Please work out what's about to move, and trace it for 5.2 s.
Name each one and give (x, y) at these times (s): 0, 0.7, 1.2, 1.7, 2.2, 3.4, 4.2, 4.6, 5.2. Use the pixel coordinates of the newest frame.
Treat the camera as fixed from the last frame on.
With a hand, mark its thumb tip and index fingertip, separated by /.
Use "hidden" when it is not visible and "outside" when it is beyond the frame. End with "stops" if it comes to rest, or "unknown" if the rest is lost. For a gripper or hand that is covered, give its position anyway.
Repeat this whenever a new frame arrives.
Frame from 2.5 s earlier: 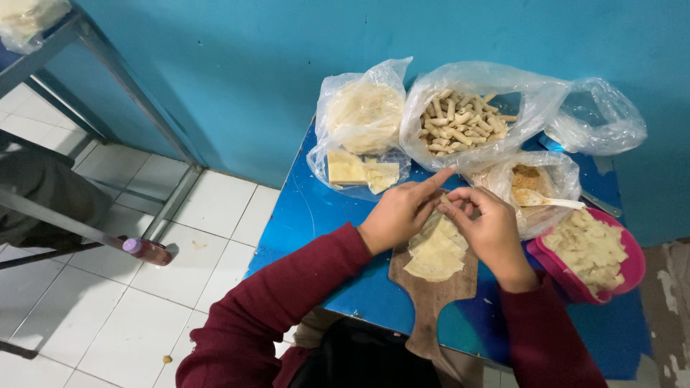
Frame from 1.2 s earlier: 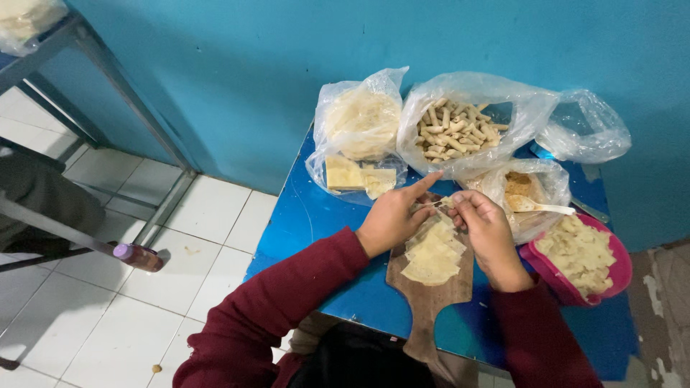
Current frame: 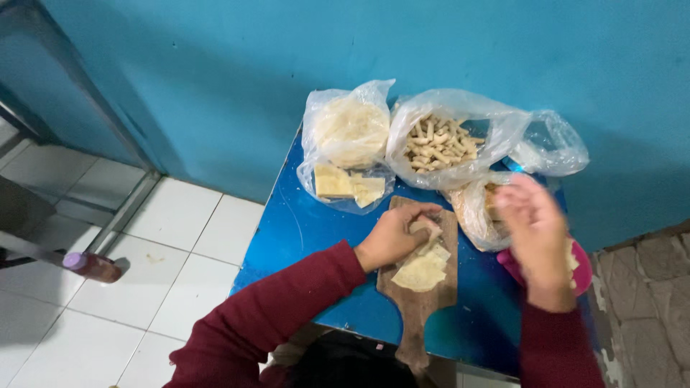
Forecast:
pink container of pastry scraps: (571, 265) (571, 265) (571, 265) (571, 265) (543, 258) (543, 256) (548, 265) (540, 261) (537, 262)
left hand: (425, 235)/(435, 209) (414, 282)/(416, 247) (391, 277)/(398, 255) (392, 291)/(406, 264) (428, 383)/(438, 347) (427, 379)/(437, 342) (519, 259)/(516, 274) (511, 257)/(510, 273) (508, 261)/(507, 273)
right hand: (503, 205)/(513, 180) (428, 280)/(433, 251) (437, 276)/(442, 268) (445, 280)/(451, 274) (520, 296)/(533, 264) (523, 300)/(528, 271) (536, 320)/(547, 285) (526, 311)/(527, 283) (525, 305)/(536, 293)

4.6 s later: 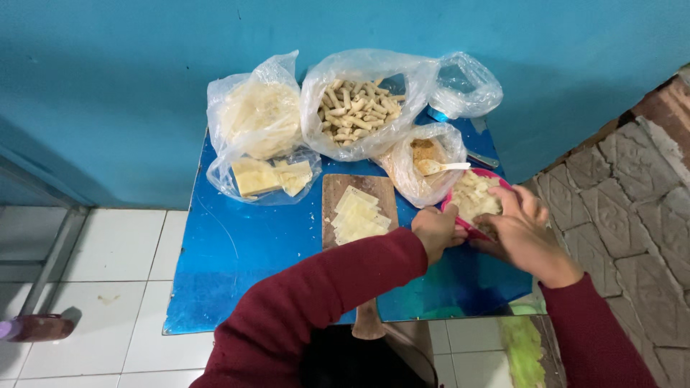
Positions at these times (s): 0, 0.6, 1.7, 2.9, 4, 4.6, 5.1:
left hand: (457, 203)/(460, 217) (455, 207)/(457, 218) (375, 345)/(376, 324) (356, 263)/(344, 225) (355, 268)/(340, 226) (355, 264)/(340, 224) (354, 236)/(344, 199)
right hand: (478, 249)/(474, 223) (476, 244)/(483, 230) (400, 261)/(401, 227) (418, 246)/(394, 228) (398, 212)/(368, 195) (388, 208)/(373, 196) (401, 205)/(361, 199)

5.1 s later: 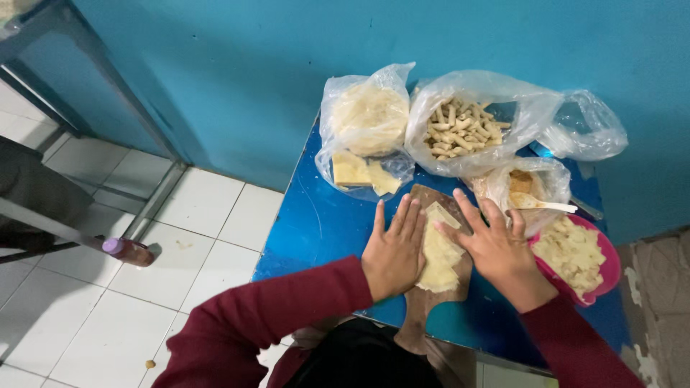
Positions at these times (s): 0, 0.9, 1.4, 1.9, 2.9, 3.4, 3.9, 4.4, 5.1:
left hand: (420, 250)/(419, 212) (420, 251)/(419, 213) (419, 249)/(417, 212) (424, 250)/(423, 212) (418, 254)/(417, 214) (419, 249)/(419, 211) (419, 262)/(419, 219) (417, 270)/(418, 223) (414, 271)/(417, 225)
right hand: (476, 233)/(435, 217) (463, 232)/(438, 217) (470, 244)/(445, 212) (474, 241)/(458, 218) (469, 226)/(449, 199) (472, 222)/(458, 204) (470, 279)/(435, 255) (478, 295)/(437, 271) (460, 300)/(422, 268)

